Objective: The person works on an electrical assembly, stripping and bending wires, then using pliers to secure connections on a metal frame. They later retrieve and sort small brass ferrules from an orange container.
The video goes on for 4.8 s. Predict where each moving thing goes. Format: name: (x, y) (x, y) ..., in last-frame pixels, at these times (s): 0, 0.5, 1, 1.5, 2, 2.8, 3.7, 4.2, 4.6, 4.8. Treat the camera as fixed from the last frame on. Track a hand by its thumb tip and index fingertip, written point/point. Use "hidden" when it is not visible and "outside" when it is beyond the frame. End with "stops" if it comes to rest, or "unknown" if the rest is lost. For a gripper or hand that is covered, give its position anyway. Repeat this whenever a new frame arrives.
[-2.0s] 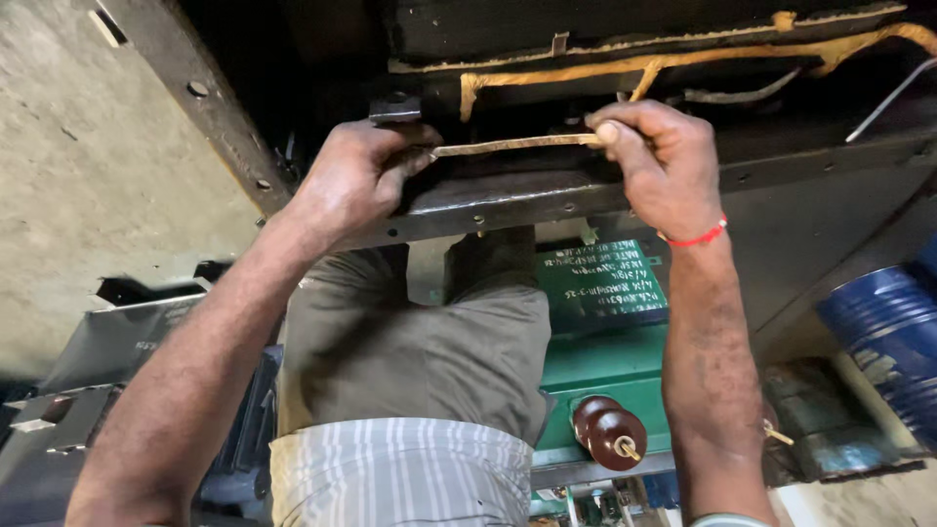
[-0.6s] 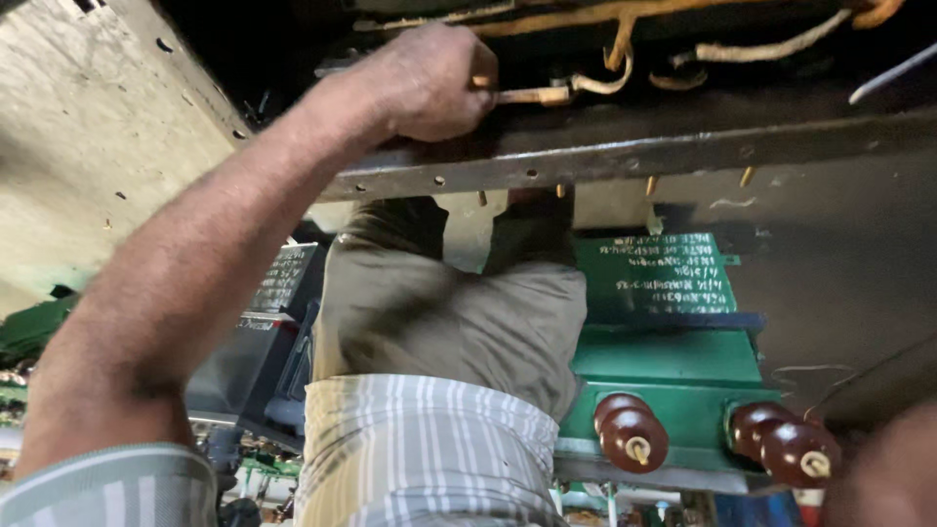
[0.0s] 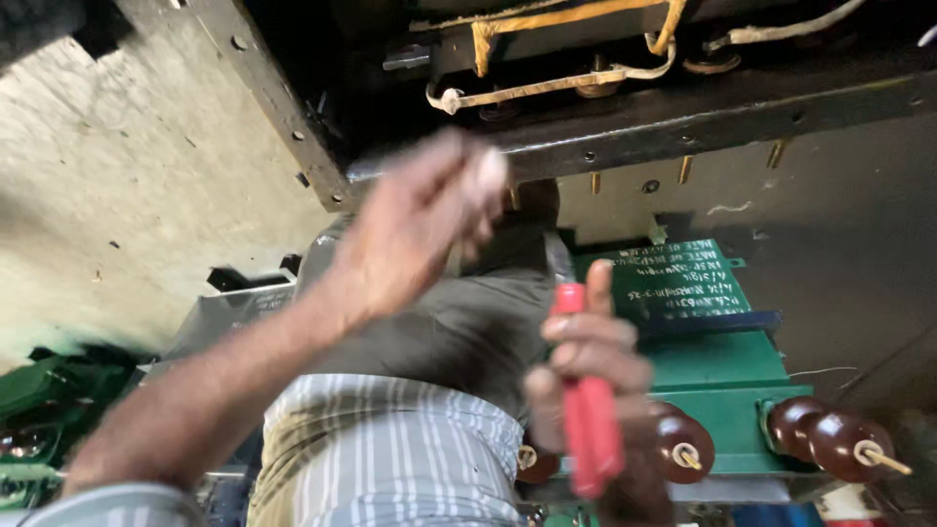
paper-wrapped flat lead wire: (520, 91) (520, 91) (520, 91) (523, 87) (518, 87) (521, 85) (525, 81) (481, 86) stops
red-handled pliers: (580, 359) (483, 260) (557, 213) (656, 182) (620, 140) (606, 114) (590, 96) (557, 84) (545, 84) (538, 84)
left hand: (483, 182)/(489, 180) (505, 231)/(495, 197) (541, 201)/(556, 181) (469, 107)/(452, 91) (451, 105)/(439, 115) (449, 117)/(448, 116) (460, 104)/(440, 98) (427, 121)/(410, 98) (439, 123)/(422, 118) (442, 126)/(420, 116)
right hand: (510, 376)/(566, 395) (484, 340)/(515, 276) (609, 301)/(605, 245) (700, 255)/(705, 242) (692, 193)/(699, 189) (673, 160)/(684, 152) (657, 131)/(661, 133) (626, 88)/(609, 103) (620, 85)/(609, 97) (616, 90)/(613, 95)

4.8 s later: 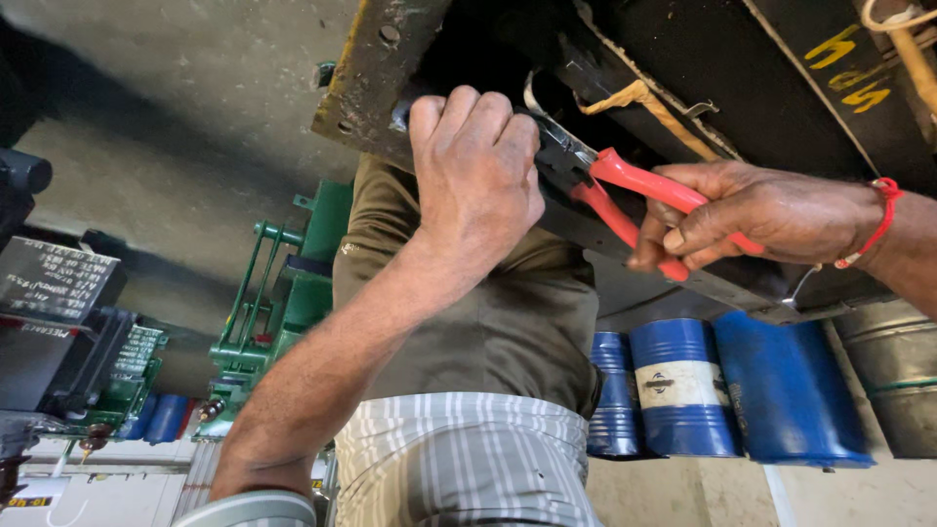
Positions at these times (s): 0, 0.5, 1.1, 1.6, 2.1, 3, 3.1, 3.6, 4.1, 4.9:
paper-wrapped flat lead wire: (545, 122) (539, 117) (600, 151) (600, 151) (581, 140) (599, 177) (599, 180) (601, 191) (625, 177) (622, 180)
red-handled pliers: (600, 173) (595, 171) (610, 383) (572, 317) (529, 301) (546, 269) (543, 269) (550, 270) (579, 234) (597, 267)
left hand: (527, 162)/(526, 146) (523, 158)/(516, 156) (535, 365)/(531, 358) (556, 243)/(582, 207) (588, 150)/(561, 148) (624, 197)/(608, 196) (624, 200)/(608, 200) (624, 216)/(613, 212) (660, 222)/(654, 220) (668, 243)/(666, 233)
right hand: (669, 247)/(646, 233) (620, 246)/(605, 246) (639, 438)/(628, 400) (533, 345)/(565, 306) (470, 313)/(484, 313) (485, 269)/(497, 274) (485, 268)/(496, 272) (495, 264)/(511, 263) (499, 235)/(544, 227) (520, 245)/(565, 238)

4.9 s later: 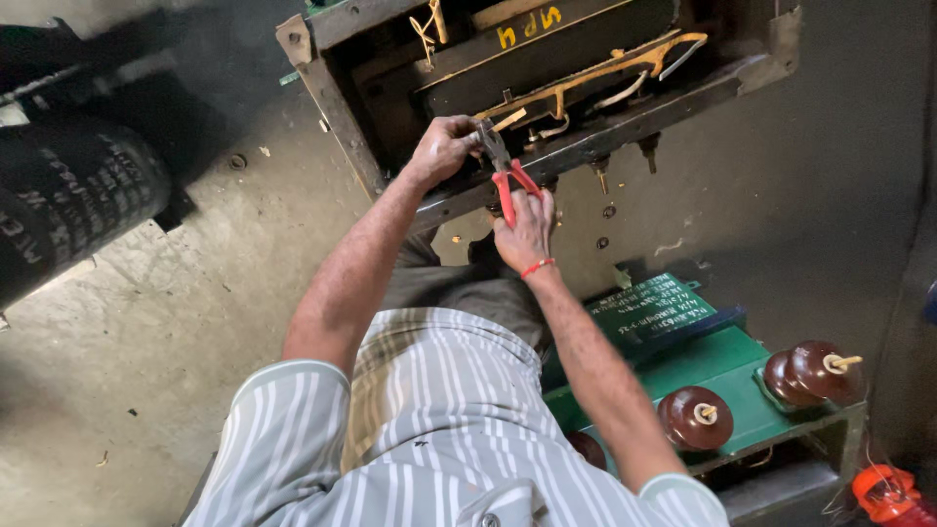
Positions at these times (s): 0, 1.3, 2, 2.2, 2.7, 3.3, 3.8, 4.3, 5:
paper-wrapped flat lead wire: (477, 133) (481, 152) (473, 150) (473, 150) (473, 150) (473, 150) (481, 151) (473, 151) (473, 151)
red-handled pliers: (507, 171) (514, 182) (526, 204) (546, 211) (764, 155) (756, 117) (732, 76) stops
left hand: (503, 123)/(508, 121) (545, 140)/(549, 137) (490, 78)/(492, 63) (350, 214)/(340, 213) (350, 291)/(337, 278) (494, 157)/(477, 140) (491, 148)/(474, 135) (456, 168)/(439, 156) (451, 165)/(432, 158)
right hand: (500, 215)/(508, 185) (517, 208)/(522, 193) (521, 238)/(518, 208) (533, 255)/(534, 233) (759, 180)/(744, 172) (760, 73)/(747, 92) (640, 126)/(642, 113) (494, 134)/(494, 132) (494, 139)/(487, 132)

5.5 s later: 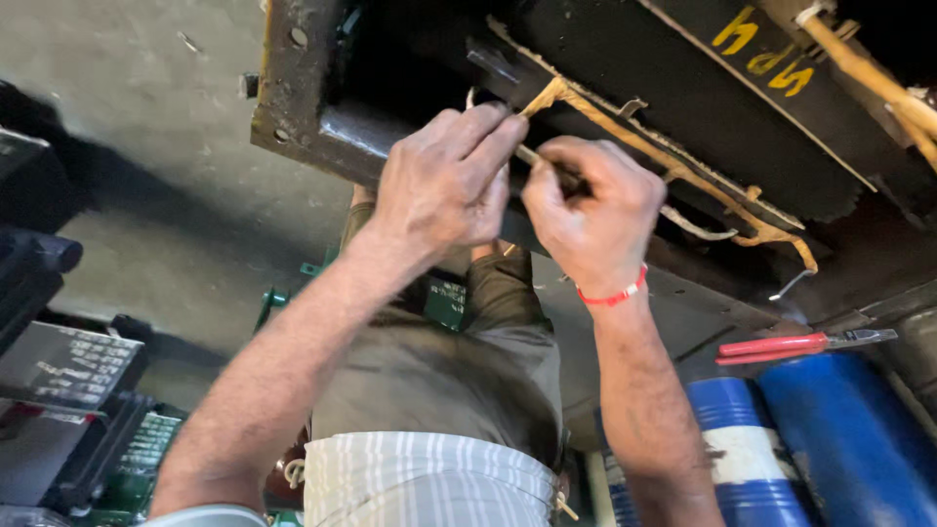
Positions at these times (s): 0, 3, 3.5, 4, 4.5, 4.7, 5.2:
paper-wrapped flat lead wire: (524, 152) (521, 157) (521, 157) (457, 149) (460, 158) (451, 164) (436, 161)
thin metal blade: hidden hidden (558, 371) (626, 226) (483, 171) (481, 199) (467, 194)
right hand: (545, 172)/(551, 154) outside (509, 391)/(567, 358) (625, 238)/(637, 214) (498, 193)/(489, 183) (501, 202)/(493, 196) (483, 206)/(469, 191)

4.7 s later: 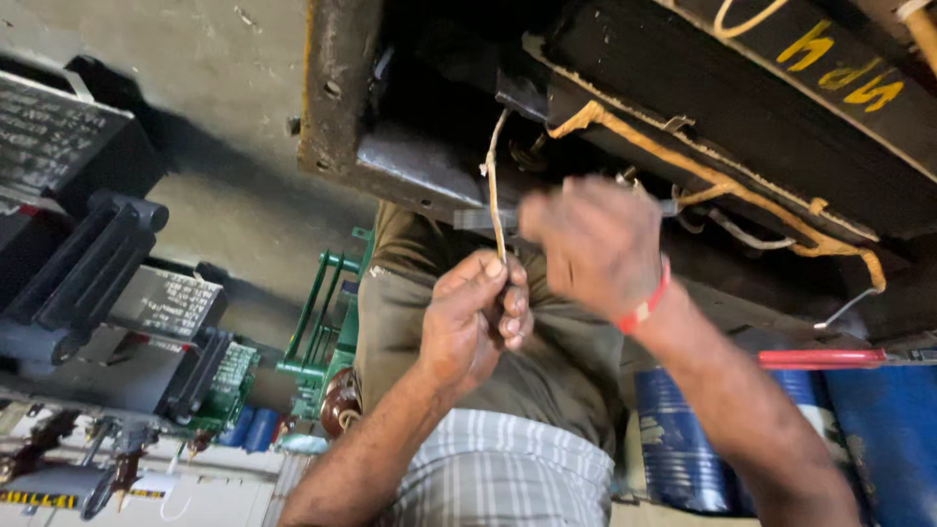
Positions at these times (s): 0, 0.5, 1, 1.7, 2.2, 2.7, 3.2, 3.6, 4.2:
thin metal blade: (520, 218) (507, 212) (498, 237) (510, 213) (518, 196) (509, 215) (503, 307) (564, 306) (591, 268)
left hand: (492, 266)/(511, 279) (466, 259)/(483, 271) (475, 252)/(489, 268) (454, 274)/(477, 272) (485, 246)/(493, 259) (486, 252)/(495, 228) (456, 325)/(492, 293) (476, 219)/(482, 238) (473, 213)/(496, 217)
right hand: (539, 220)/(532, 217) (523, 222)/(509, 210) (512, 232)/(500, 223) (569, 256)/(559, 260) (513, 198)/(506, 181) (511, 219)/(504, 203) (506, 324)/(496, 307) (519, 299)/(536, 285) (553, 267)/(561, 265)

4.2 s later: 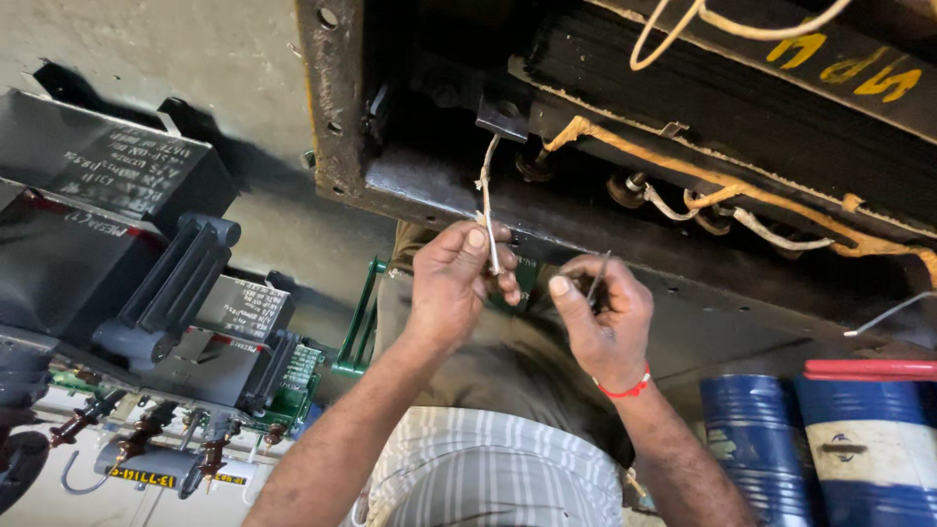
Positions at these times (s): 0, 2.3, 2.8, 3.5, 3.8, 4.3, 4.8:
paper-wrapped flat lead wire: (486, 205) (487, 223) (582, 189) (572, 202) (565, 198) (561, 183) (569, 184)
thin metal blade: (597, 281) (483, 307) hidden hidden hidden hidden hidden
right hand: (558, 281)/(568, 278) (466, 267)/(517, 269) (654, 207)/(636, 204) (611, 228)/(592, 207) (605, 220)/(583, 202) (613, 219)/(596, 204) (626, 215)/(605, 199)

